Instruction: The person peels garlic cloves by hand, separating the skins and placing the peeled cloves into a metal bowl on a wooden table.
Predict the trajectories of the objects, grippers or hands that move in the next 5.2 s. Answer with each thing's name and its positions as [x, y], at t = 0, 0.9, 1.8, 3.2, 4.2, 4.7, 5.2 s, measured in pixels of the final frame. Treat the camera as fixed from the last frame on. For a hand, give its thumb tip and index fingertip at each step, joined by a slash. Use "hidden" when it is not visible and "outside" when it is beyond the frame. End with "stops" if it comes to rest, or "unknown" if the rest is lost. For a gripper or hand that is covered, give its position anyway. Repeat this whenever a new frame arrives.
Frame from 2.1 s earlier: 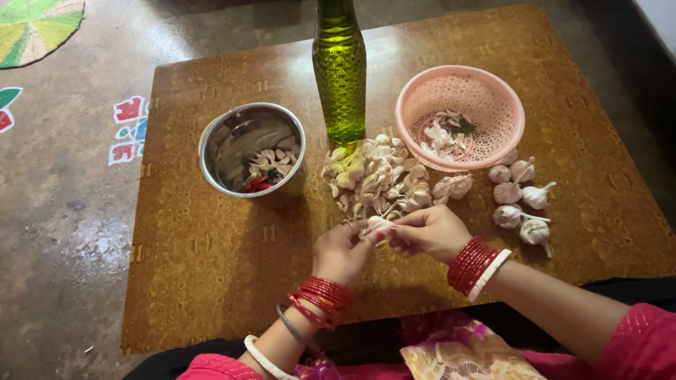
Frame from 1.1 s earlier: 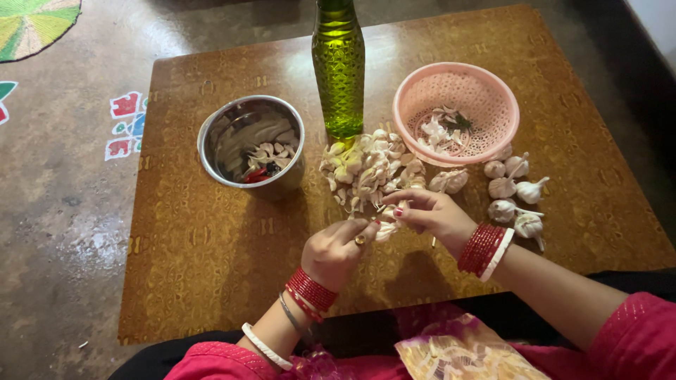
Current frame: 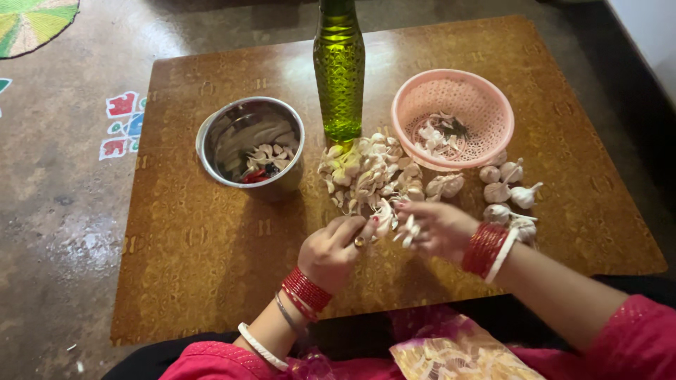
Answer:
garlic clove cluster: [387, 216] [384, 214] [426, 193] [443, 205] [399, 209] stops
left hand: [365, 239]/[374, 220] [365, 223]/[370, 221] [364, 230]/[371, 211] [370, 207]/[371, 201] [382, 210]/[384, 213] [383, 210]/[393, 210] [371, 206]/[379, 204]
right hand: [399, 205]/[399, 214] [391, 226]/[385, 218] [430, 189]/[421, 191] [434, 186]/[433, 190] [412, 204]/[400, 199] [418, 207]/[398, 200] [407, 212]/[387, 199]

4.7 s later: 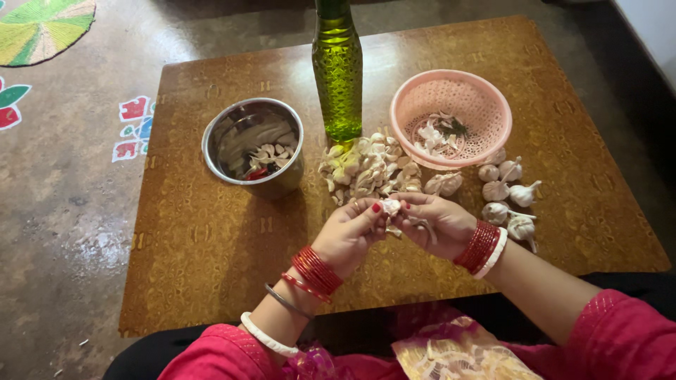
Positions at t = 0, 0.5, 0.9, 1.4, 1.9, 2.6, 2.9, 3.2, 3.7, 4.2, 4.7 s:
garlic clove cluster: [392, 208] [389, 212] [378, 186] [273, 125] [264, 160] hidden hidden hidden hidden hidden hidden
left hand: [374, 207]/[383, 207] [363, 203]/[371, 201] [359, 223]/[363, 222] [369, 224]/[372, 216] [367, 221]/[369, 210] [370, 211]/[369, 201] [370, 194]/[365, 164] [365, 210]/[372, 201] [350, 219]/[356, 211] [336, 218]/[334, 221] [243, 151]/[223, 139]
right hand: [408, 204]/[390, 197] [396, 208]/[378, 197] [391, 159]/[360, 165] [280, 133]/[261, 110] [271, 144]/[232, 117] [383, 207]/[371, 198] [390, 172]/[375, 165] [430, 139]/[424, 130] [436, 126]/[431, 118] [290, 148]/[292, 144] [277, 137]/[275, 130]

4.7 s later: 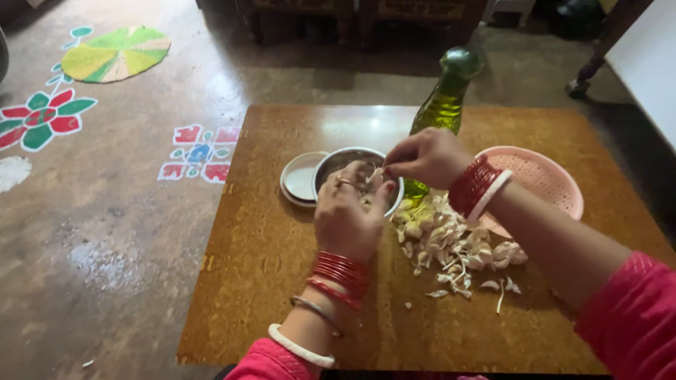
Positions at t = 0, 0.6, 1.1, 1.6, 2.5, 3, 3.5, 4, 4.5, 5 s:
garlic clove: [377, 175] [380, 165] [358, 166] hidden hidden hidden hidden hidden hidden hidden
left hand: [385, 180]/[366, 166] [380, 169]/[382, 164] [356, 175]/[350, 156] [423, 187]/[424, 172] [361, 184]/[369, 172] [419, 173]/[420, 155] [413, 285]/[421, 272] [409, 281]/[412, 282] stops
right hand: [391, 171]/[387, 164] [388, 156]/[384, 158] [462, 168]/[456, 165] [455, 170]/[443, 172] [528, 186]/[521, 181] [500, 236]/[500, 227] [479, 267]/[469, 255] [475, 253]/[466, 251] [425, 155]/[418, 142] [454, 280]/[456, 273]

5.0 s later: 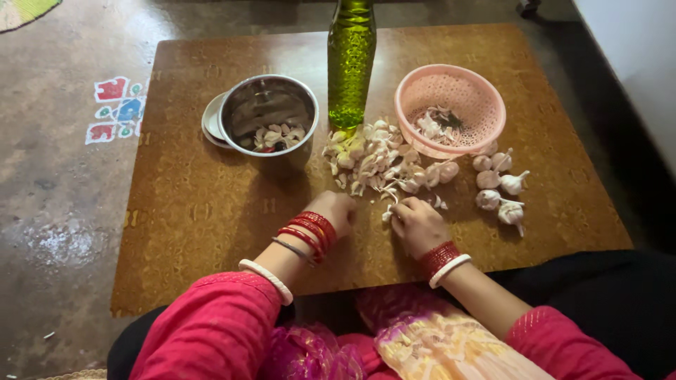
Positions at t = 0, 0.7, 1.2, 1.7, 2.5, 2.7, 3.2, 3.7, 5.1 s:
garlic skins: [390, 213] [480, 114] [476, 117] hidden hidden hidden hidden hidden hidden
small garlic piece: hidden hidden hidden hidden hidden hidden [419, 176] [391, 179] [393, 198]
left hand: [349, 223]/[351, 220] [441, 106]/[451, 104] [452, 144]/[450, 144] [401, 217]/[396, 213] [471, 99]/[478, 98] [478, 121]/[456, 120] [411, 193]/[401, 173] [385, 188]/[380, 169] [343, 195]/[344, 196]
right hand: [392, 216]/[394, 209] [500, 115]/[489, 101] [453, 217]/[438, 212] [465, 116]/[460, 118] [493, 160]/[481, 153] [467, 181]/[453, 171] [430, 186]/[427, 171] [400, 189]/[395, 167] [404, 191]/[398, 189]

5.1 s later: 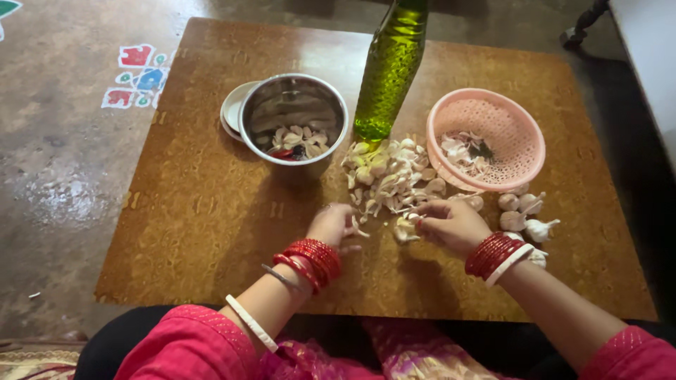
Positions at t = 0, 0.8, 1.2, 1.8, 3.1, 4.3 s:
left hand: [351, 214]/[352, 215] [371, 229]/[368, 233] [399, 236]/[393, 225] [390, 230]/[381, 191] [383, 221]/[384, 222] [382, 244]/[378, 236]
right hand: [419, 222]/[412, 218] [406, 230]/[415, 215] [417, 219]/[413, 214] [414, 228]/[400, 210] [413, 225]/[404, 216] [406, 172]/[398, 160]

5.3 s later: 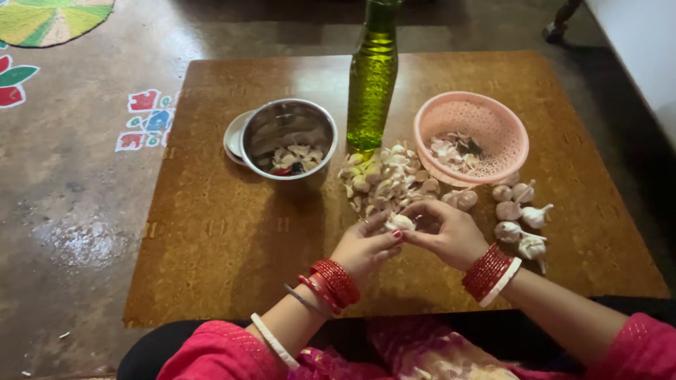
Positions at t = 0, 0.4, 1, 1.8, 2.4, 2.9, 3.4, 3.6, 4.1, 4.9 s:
partial garlic bulb: [400, 223] [393, 220] [398, 223] [437, 210] [430, 217] [424, 216] [340, 138] [358, 123] [371, 170] [394, 206]
left hand: [392, 234]/[394, 213] [390, 227]/[393, 215] [393, 226]/[391, 214] [382, 222]/[389, 203] [394, 224]/[398, 222] [387, 222]/[386, 218] [299, 161]/[299, 136] [279, 153]/[280, 107] [366, 181]/[371, 182] [378, 206]/[388, 210]
right hand: [405, 234]/[406, 213] [402, 229]/[400, 213] [399, 238]/[398, 208] [413, 219]/[409, 213] [408, 225]/[406, 217] [406, 222]/[406, 212] [349, 143]/[352, 138] [329, 128]/[335, 124] [382, 174]/[372, 152] [414, 207]/[403, 197]

